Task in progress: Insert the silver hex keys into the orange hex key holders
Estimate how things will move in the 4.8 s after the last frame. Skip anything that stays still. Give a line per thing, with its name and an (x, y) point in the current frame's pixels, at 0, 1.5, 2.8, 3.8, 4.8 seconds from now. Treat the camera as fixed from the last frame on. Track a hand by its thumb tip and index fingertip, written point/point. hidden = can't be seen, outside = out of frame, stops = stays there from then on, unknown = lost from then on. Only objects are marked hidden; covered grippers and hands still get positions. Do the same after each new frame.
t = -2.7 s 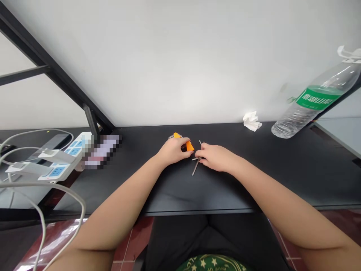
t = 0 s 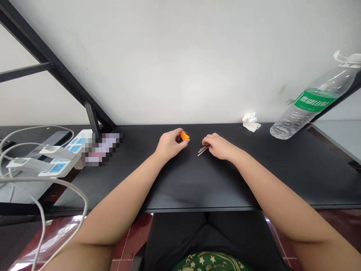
orange hex key holder: (184, 136) (193, 144) (189, 143) (190, 143) (194, 148)
left hand: (188, 140)/(185, 137) (193, 150)/(195, 137) (190, 150)/(191, 140) (190, 150)/(191, 139) (196, 154)/(197, 147)
right hand: (211, 146)/(204, 148) (202, 144)/(199, 140) (206, 140)/(210, 145) (218, 141)/(213, 144) (196, 151)/(200, 154)

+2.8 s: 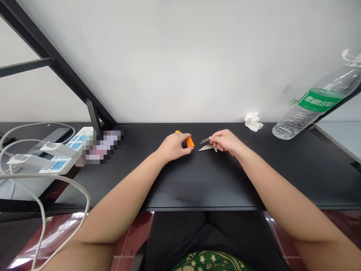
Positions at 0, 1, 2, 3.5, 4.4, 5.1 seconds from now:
orange hex key holder: (190, 142) (191, 142) (196, 147) (190, 143) (189, 141) (195, 142)
left hand: (191, 149)/(192, 139) (192, 149)/(193, 138) (197, 153)/(199, 146) (190, 150)/(190, 139) (190, 149)/(188, 137) (197, 151)/(196, 136)
right hand: (208, 139)/(212, 144) (220, 140)/(214, 143) (198, 150)/(201, 153) (209, 148)/(209, 150) (208, 144)/(207, 147) (197, 147)/(198, 148)

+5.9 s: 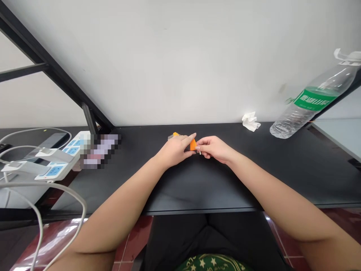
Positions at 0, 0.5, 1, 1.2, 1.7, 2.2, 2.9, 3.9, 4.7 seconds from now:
silver hex key: hidden (203, 148) (201, 146) (201, 145) (199, 144) (196, 147) (196, 151) hidden hidden
left hand: (193, 151)/(196, 135) (192, 150)/(194, 137) (192, 151)/(194, 141) (192, 151)/(193, 142) (191, 151)/(192, 144) (191, 152)/(192, 148) (195, 154)/(193, 150) (192, 153)/(193, 147) (193, 154)/(193, 151)
right hand: (194, 148)/(196, 150) (208, 149)/(206, 150) (211, 149)/(210, 150) (208, 146)/(207, 148) (208, 143)/(205, 146) (201, 148)/(194, 149) (200, 150)/(199, 154) (205, 148)/(205, 151) (201, 150)/(198, 152)

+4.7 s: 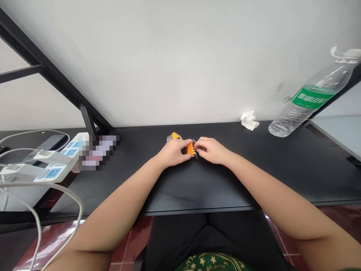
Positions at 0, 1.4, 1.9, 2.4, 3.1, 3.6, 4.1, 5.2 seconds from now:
silver hex key: hidden (197, 141) (195, 142) (196, 148) hidden hidden hidden hidden
silver hex key: hidden hidden hidden hidden (205, 144) (195, 147) hidden (195, 146)
right hand: (200, 150)/(197, 152) (206, 140)/(201, 140) (202, 141)/(196, 143) (198, 148)/(196, 152) (212, 148)/(211, 149) (202, 149)/(200, 152) unknown

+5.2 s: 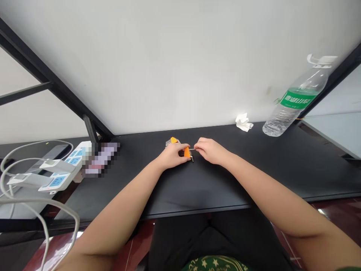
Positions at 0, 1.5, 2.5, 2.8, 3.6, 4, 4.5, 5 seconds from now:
silver hex key: hidden (203, 146) (194, 148) (193, 147) (193, 147) hidden hidden hidden
right hand: (199, 148)/(195, 153) (206, 147)/(206, 146) (200, 147)/(196, 151) (200, 147)/(196, 151) (195, 150)/(195, 149) (199, 146)/(200, 148) (207, 154)/(206, 153) (201, 149)/(200, 153)

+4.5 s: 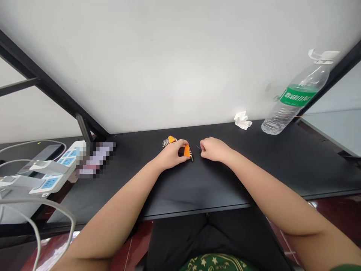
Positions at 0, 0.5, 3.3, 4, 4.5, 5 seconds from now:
orange hex key holder: (187, 151) (187, 152) (186, 162) stops
right hand: (205, 153)/(205, 152) (199, 149)/(198, 152) (200, 142)/(202, 142) (199, 146)/(202, 147) (198, 147)/(200, 148) (189, 164)/(184, 163)

